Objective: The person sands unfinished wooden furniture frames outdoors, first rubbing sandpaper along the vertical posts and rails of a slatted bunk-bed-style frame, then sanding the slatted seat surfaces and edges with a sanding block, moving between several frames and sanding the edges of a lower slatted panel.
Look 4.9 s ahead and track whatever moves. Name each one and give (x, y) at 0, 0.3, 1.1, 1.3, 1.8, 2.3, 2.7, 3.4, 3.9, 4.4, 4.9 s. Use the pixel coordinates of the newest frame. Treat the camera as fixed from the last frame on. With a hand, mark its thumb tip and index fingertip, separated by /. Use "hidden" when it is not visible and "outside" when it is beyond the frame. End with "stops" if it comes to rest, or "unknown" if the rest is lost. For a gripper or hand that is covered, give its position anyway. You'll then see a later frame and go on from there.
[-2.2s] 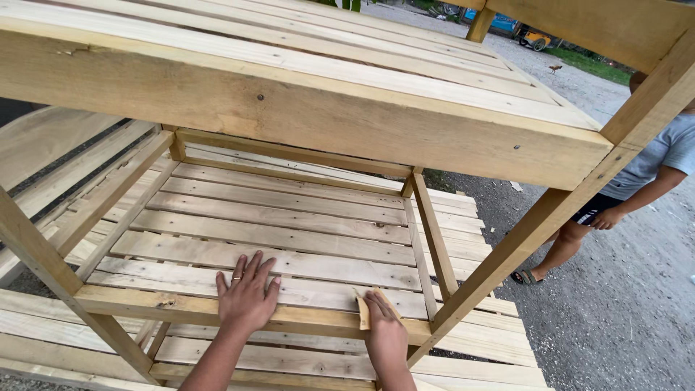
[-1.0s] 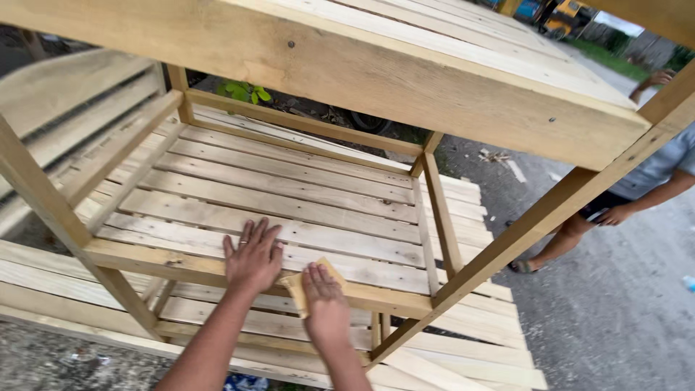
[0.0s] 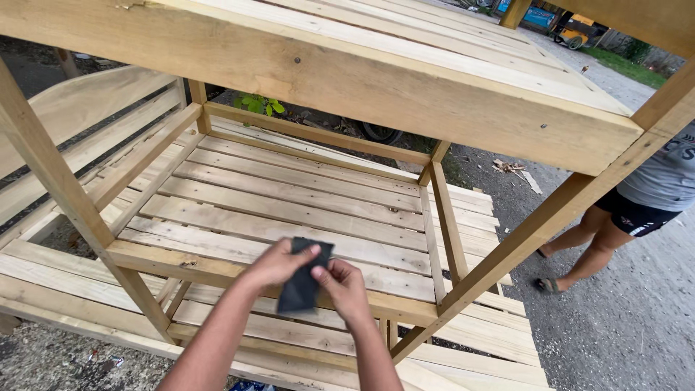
folded sandpaper sheet: (304, 276) (250, 247) (284, 255) (284, 255) (274, 245) (253, 239) (238, 239) (259, 248) (302, 248) stops
left hand: (318, 248)/(312, 258) (279, 238)/(276, 231) (299, 262)/(303, 251) (294, 269)/(311, 254) (294, 255)/(289, 240) (278, 253)/(278, 242) (263, 253)/(262, 239) (277, 261)/(275, 246) (320, 267)/(319, 252) (322, 272)/(318, 249) (322, 274)/(322, 250)
right hand: (319, 269)/(323, 275) (362, 259)/(365, 253) (363, 265)/(361, 259) stops

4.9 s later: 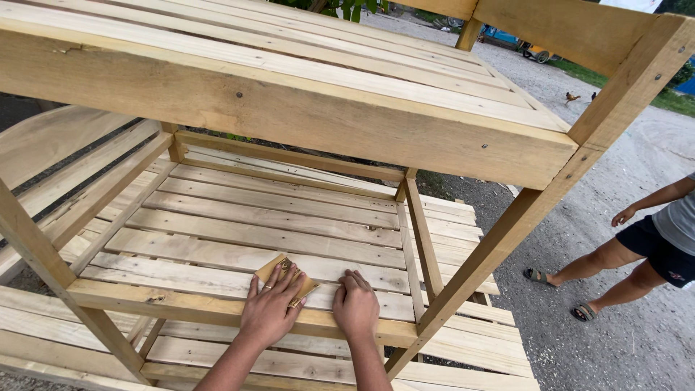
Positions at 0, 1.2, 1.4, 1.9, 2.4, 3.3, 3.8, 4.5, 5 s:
folded sandpaper sheet: (285, 276) (252, 243) (250, 253) (248, 264) (248, 264) (242, 259) (241, 259) (239, 257) (217, 255)
left hand: (304, 298)/(302, 273) (262, 251)/(277, 236) (251, 260)/(270, 246) (269, 283)/(263, 261) (269, 282)/(263, 261) (259, 272)/(257, 258) (260, 273)/(258, 259) (266, 268)/(269, 251) (234, 268)/(237, 253)
right hand: (345, 286)/(342, 282) (347, 286)/(342, 282) (347, 286)/(343, 282) (346, 286)/(343, 283) (347, 287)/(343, 283) (345, 287)/(342, 283) (345, 287)/(342, 282) (336, 282)/(349, 261) (354, 282)/(356, 267)

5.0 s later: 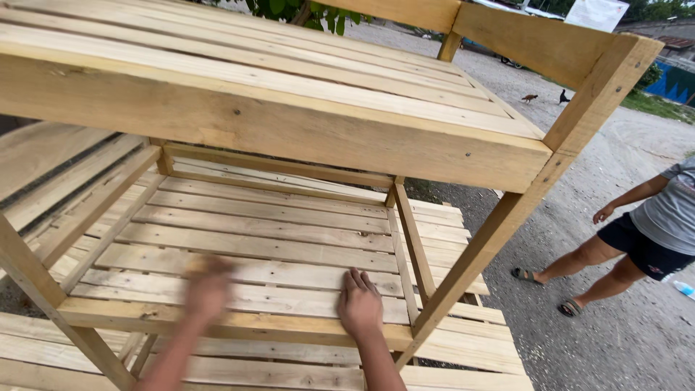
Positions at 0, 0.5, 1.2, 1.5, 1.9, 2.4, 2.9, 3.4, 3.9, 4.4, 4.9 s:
folded sandpaper sheet: (208, 267) (169, 271) (278, 280) (163, 268) (238, 286) (246, 293) (242, 286) (237, 286) (262, 297) (249, 291) (237, 295)
left hand: (226, 279)/(229, 264) (200, 277)/(198, 271) (281, 295)/(283, 278) (193, 272)/(197, 258) (244, 303)/(253, 285) (253, 310)/(254, 294) (253, 302)/(248, 283) (187, 278)/(225, 262) (264, 309)/(261, 286) stops

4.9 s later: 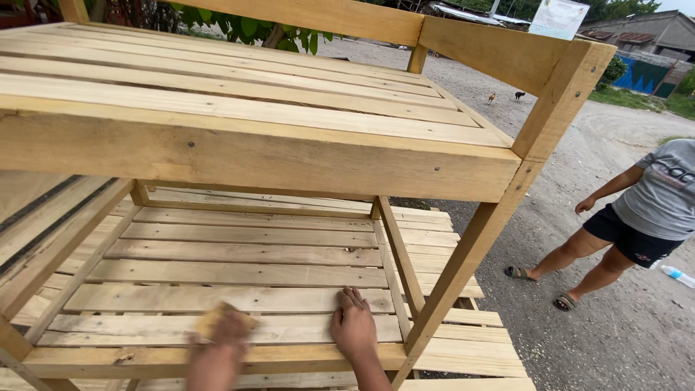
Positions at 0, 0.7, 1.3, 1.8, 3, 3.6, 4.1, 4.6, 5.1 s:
folded sandpaper sheet: (225, 324) (198, 316) (203, 301) (337, 309) (300, 325) (334, 346) (322, 336) (273, 344) (258, 346)
left hand: (253, 331)/(249, 310) (217, 330)/(213, 311) (217, 313)/(219, 298) (330, 320)/(332, 316) (267, 296)/(270, 286) (249, 295)/(254, 290) (224, 306)/(223, 289) (201, 317)/(205, 298) (203, 315)/(205, 297)
right hand: (342, 309)/(341, 293) (343, 308)/(342, 294) (342, 308)/(341, 294) (351, 292)/(343, 286) (317, 338)/(312, 311) (351, 354)/(327, 340) (337, 347)/(315, 330) (291, 361)/(268, 336) (268, 355)/(256, 332)

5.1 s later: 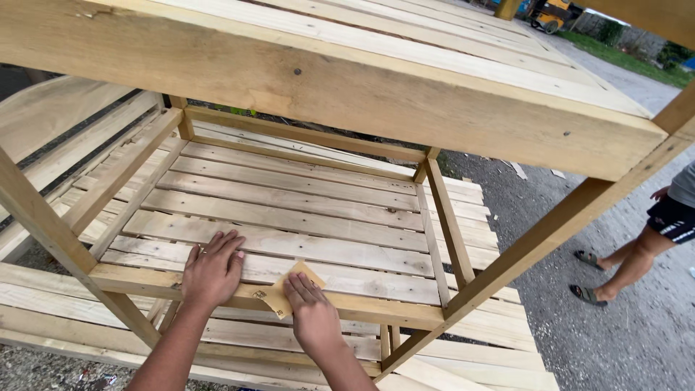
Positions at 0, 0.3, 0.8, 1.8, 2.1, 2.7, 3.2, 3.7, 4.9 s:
folded sandpaper sheet: (290, 289) (279, 272) (301, 260) (346, 256) (272, 238) (274, 236) (296, 238) (280, 240) (316, 267)
left hand: (240, 253)/(241, 236) (238, 252)/(241, 237) (239, 254)/(241, 230) (240, 251)/(239, 229) (245, 243)/(239, 228) (244, 239)/(238, 228) (245, 240)/(238, 227) (241, 238)/(237, 226) (305, 233)/(301, 226)
right hand: (299, 298)/(288, 276) (283, 283)/(274, 258) (304, 268)/(299, 245) (352, 272)/(342, 252) (282, 251)/(271, 238) (281, 251)/(271, 234) (300, 251)/(294, 234) (286, 257)/(278, 233) (326, 289)/(309, 264)

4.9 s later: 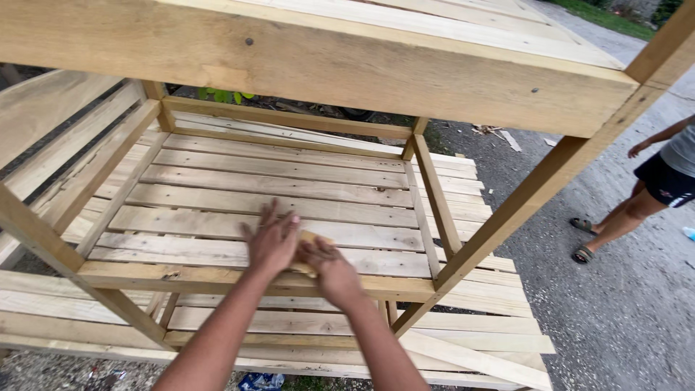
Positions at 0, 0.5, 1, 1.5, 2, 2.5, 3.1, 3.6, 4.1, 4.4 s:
folded sandpaper sheet: (311, 251) (368, 235) (369, 244) (372, 253) (365, 225) (365, 235) (317, 244) (318, 243) (301, 244) (364, 242)
left hand: (297, 218)/(293, 212) (329, 241)/(325, 219) (330, 242)/(326, 220) (330, 242)/(326, 220) (328, 242)/(327, 220) (319, 232)/(317, 215) (279, 245)/(278, 222) stops
right hand: (322, 272)/(304, 249) (370, 253)/(365, 231) (373, 257)/(363, 237) (373, 260)/(362, 239) (368, 245)/(371, 224) (376, 245)/(369, 234) (336, 246)/(323, 228) (332, 246)/(322, 232) (321, 245)/(310, 231) (371, 248)/(367, 233)

